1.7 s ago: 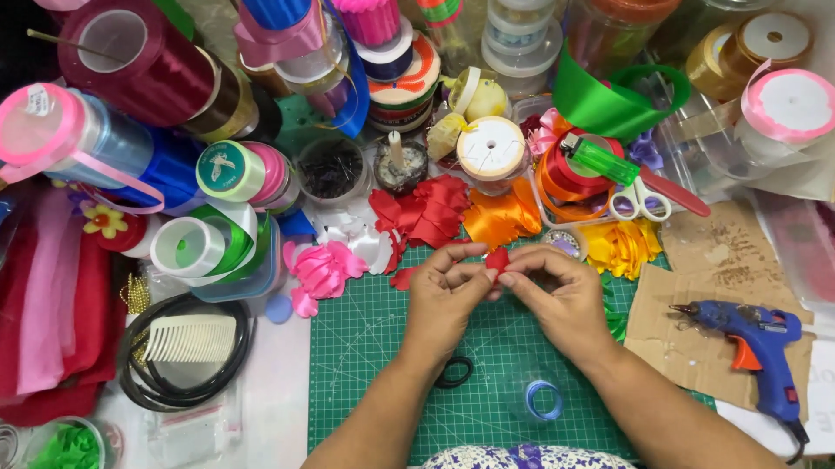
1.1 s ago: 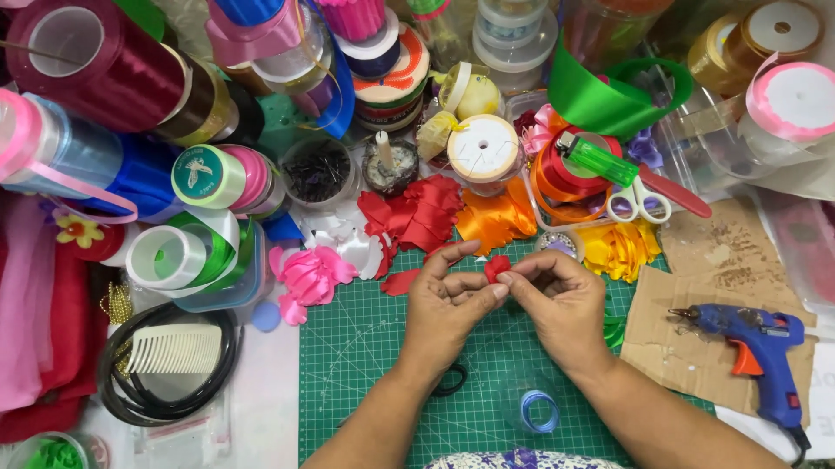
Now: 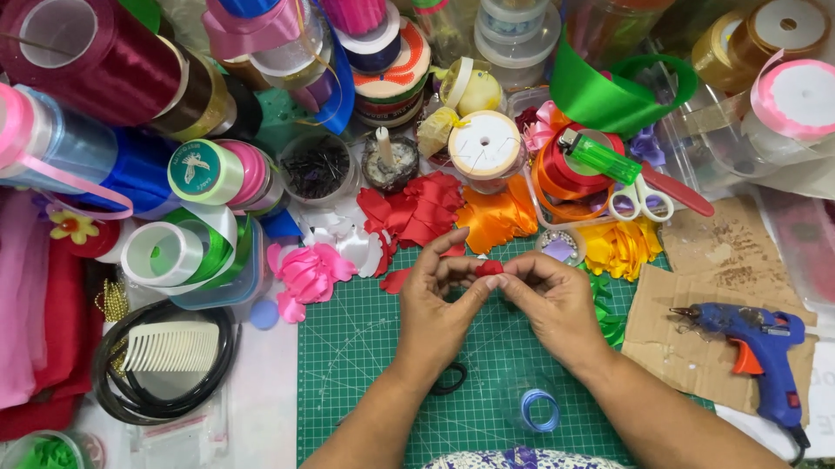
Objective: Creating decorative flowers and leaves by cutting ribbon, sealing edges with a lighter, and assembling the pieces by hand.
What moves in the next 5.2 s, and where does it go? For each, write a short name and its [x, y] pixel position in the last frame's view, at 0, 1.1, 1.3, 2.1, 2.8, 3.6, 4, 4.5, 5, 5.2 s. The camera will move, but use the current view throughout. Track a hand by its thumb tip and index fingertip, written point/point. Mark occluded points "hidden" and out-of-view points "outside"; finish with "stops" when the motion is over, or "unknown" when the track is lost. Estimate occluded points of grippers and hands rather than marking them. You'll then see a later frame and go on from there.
red ribbon petal: [489, 270] [491, 267] [493, 268] [496, 273] [502, 275] [499, 266] [480, 282] [479, 283] [487, 271] [492, 272]
left hand: [497, 280]/[464, 227] [488, 270]/[455, 227] [487, 270]/[454, 225] [483, 271]/[455, 226] [486, 275]/[459, 229] [472, 263]/[445, 228] [479, 269]/[457, 240] [477, 273]/[456, 230] [482, 277]/[457, 233] [483, 281]/[461, 234]
right hand: [494, 276]/[495, 274] [488, 280]/[489, 278] [491, 279]/[492, 279] [487, 278]/[489, 275] [486, 281]/[492, 278] [501, 274]/[512, 272] [483, 293]/[483, 290] [489, 293]/[481, 289] [493, 282]/[491, 278] [492, 282]/[499, 277]

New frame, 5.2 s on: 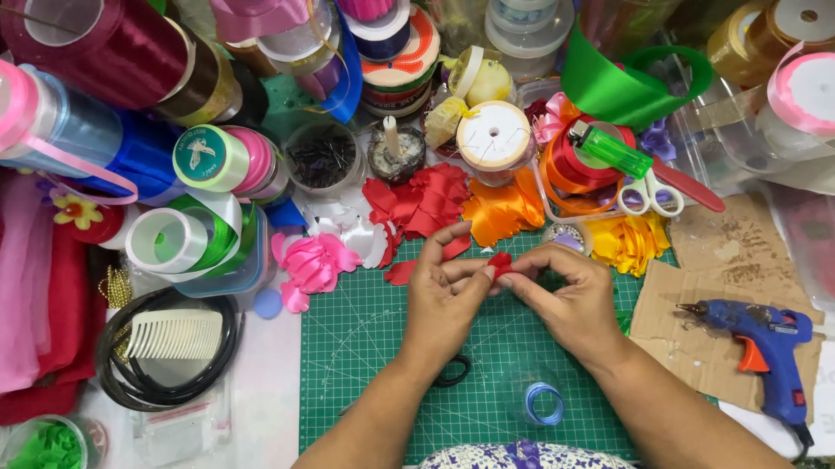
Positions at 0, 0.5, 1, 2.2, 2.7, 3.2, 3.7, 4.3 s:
black-handled scissors: [450, 370] [450, 370] [450, 370] [743, 194] [732, 170] [706, 174] [679, 178] [679, 178]
red ribbon petal: [500, 264] [500, 271] [428, 256] [442, 255] [442, 252] [459, 253] [497, 264] [500, 262]
left hand: [490, 273]/[468, 226] [491, 276]/[475, 230] [425, 235]/[384, 195] [434, 246]/[390, 204] [443, 248]/[400, 206] [462, 255]/[421, 211] [488, 263]/[453, 214] [492, 265]/[465, 219]
right hand: [500, 274]/[506, 270] [503, 275]/[509, 273] [444, 345]/[447, 332] [745, 230]/[788, 213] [720, 196]/[763, 189] [628, 211]/[632, 201] [492, 278]/[495, 271] [493, 274]/[497, 275]

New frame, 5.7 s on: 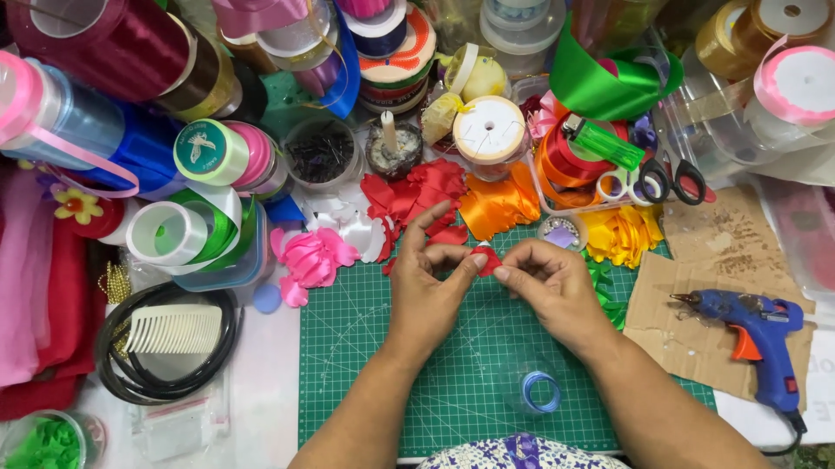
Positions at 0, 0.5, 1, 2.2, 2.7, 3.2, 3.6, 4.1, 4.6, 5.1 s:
red ribbon petal: [485, 259] [389, 307] [386, 304] hidden hidden [385, 309] stops
red ribbon petal: [389, 267] [389, 267] [400, 276] [453, 243] [459, 238] [462, 243] [454, 242] [474, 241] [475, 245] [484, 252]
left hand: [484, 257]/[448, 203] [392, 305]/[396, 293] [386, 303]/[386, 294] [462, 244]/[463, 246] [468, 245]/[468, 238] [473, 246]/[470, 231] [468, 248]/[455, 226] [474, 249]/[453, 219] [475, 249]/[448, 216] [473, 248]/[444, 216]
right hand: [494, 270]/[497, 273] [450, 264]/[435, 253] [429, 271]/[421, 265] [460, 270]/[455, 252] [476, 251]/[470, 250] [482, 253]/[482, 249] [486, 249]/[486, 244] [487, 252]/[490, 247] [486, 253]/[491, 247] [482, 262]/[485, 229]

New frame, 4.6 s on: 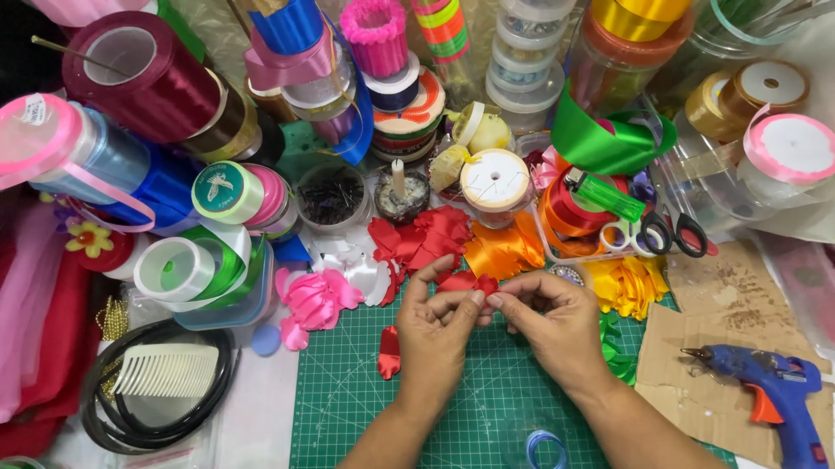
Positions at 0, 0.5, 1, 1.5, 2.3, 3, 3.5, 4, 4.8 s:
red ribbon petal: [485, 288] [490, 291] [488, 291] [488, 294] [480, 301] [483, 304] [480, 298] [397, 335] hidden
red ribbon petal: [455, 281] [455, 281] [455, 281] [455, 281] [455, 281] [455, 281] [455, 281] [453, 287] [468, 306]
left hand: [481, 294]/[454, 260] [479, 294]/[450, 260] [477, 293]/[443, 258] [478, 298]/[443, 259] [474, 292]/[435, 240] [478, 294]/[436, 246] [474, 290]/[436, 244] [404, 320]/[406, 306] [461, 331]/[449, 287]
right hand: [492, 299]/[497, 293] [488, 308]/[491, 275] [486, 303]/[487, 295] [484, 305]/[486, 305] [475, 309]/[477, 305] [485, 298]/[484, 309] [471, 307]/[470, 314] [457, 302]/[439, 291] [469, 312]/[463, 300]

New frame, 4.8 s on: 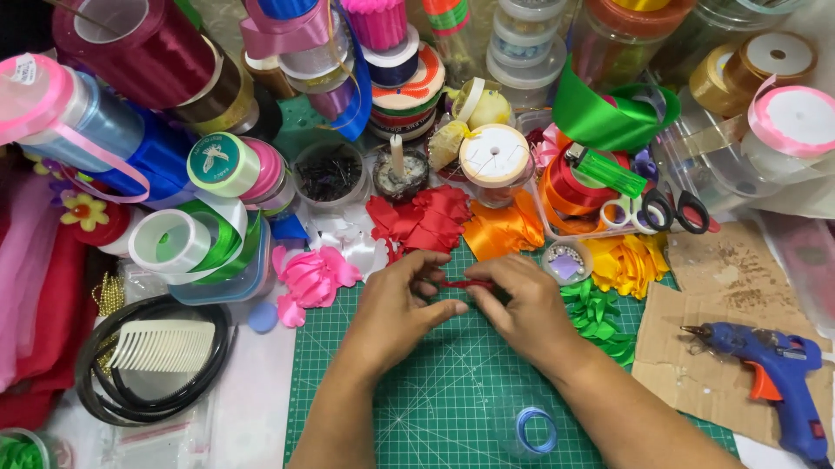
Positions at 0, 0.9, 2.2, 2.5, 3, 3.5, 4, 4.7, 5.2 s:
red ribbon petal: [467, 284] [462, 277] [476, 273] [472, 273] [478, 269] [481, 279] [469, 275] [391, 320] [398, 328]
red ribbon petal: hidden hidden hidden hidden hidden hidden hidden [443, 244] [460, 266]
left hand: [460, 306]/[448, 264] [457, 269]/[437, 236] [475, 279]/[454, 231] [466, 269]/[444, 225] [474, 270]/[445, 220] [479, 279]/[442, 217] [468, 276]/[435, 216] [393, 338]/[382, 297] [459, 259]/[467, 259]
right hand: [469, 290]/[462, 277] [471, 290]/[465, 283] [477, 286]/[485, 273] [471, 294]/[477, 278] [476, 281]/[479, 286] [468, 295]/[473, 305] [474, 288]/[477, 295] [460, 279]/[441, 266] [469, 275]/[466, 264]

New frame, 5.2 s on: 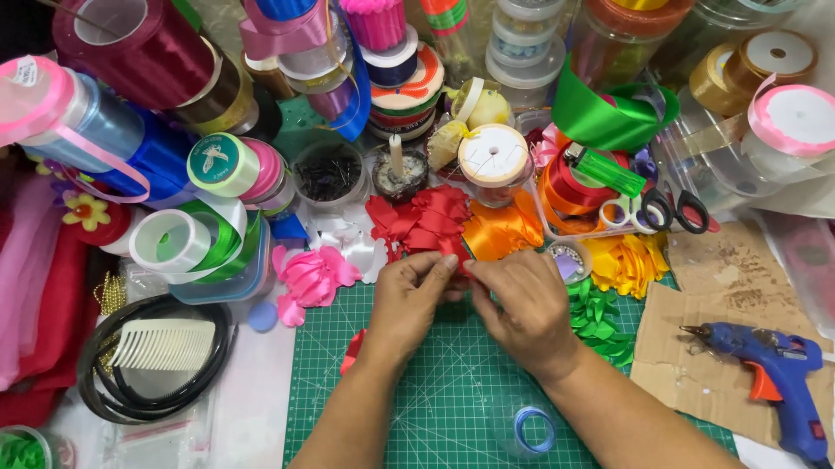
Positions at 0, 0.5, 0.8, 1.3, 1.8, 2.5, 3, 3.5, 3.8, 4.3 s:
red ribbon petal: [459, 264] [458, 272] [461, 260] [471, 269] [472, 270] [474, 268] [476, 269] [474, 259] [412, 281] [384, 308]
left hand: [459, 258]/[466, 258] [455, 267]/[457, 262] [465, 274]/[462, 258] [468, 265]/[479, 264] [478, 275]/[484, 274] [471, 264]/[475, 270] [477, 275]/[473, 277] [471, 277]/[468, 281] [401, 296]/[404, 301] [383, 303]/[370, 289]
right hand: [468, 274]/[464, 263] [476, 280]/[462, 272] [470, 279]/[468, 273] [474, 273]/[483, 272] [474, 277]/[484, 276] [461, 286]/[461, 285] [466, 286]/[471, 292] [474, 275]/[477, 281] [464, 271]/[445, 261] [453, 270]/[435, 254]

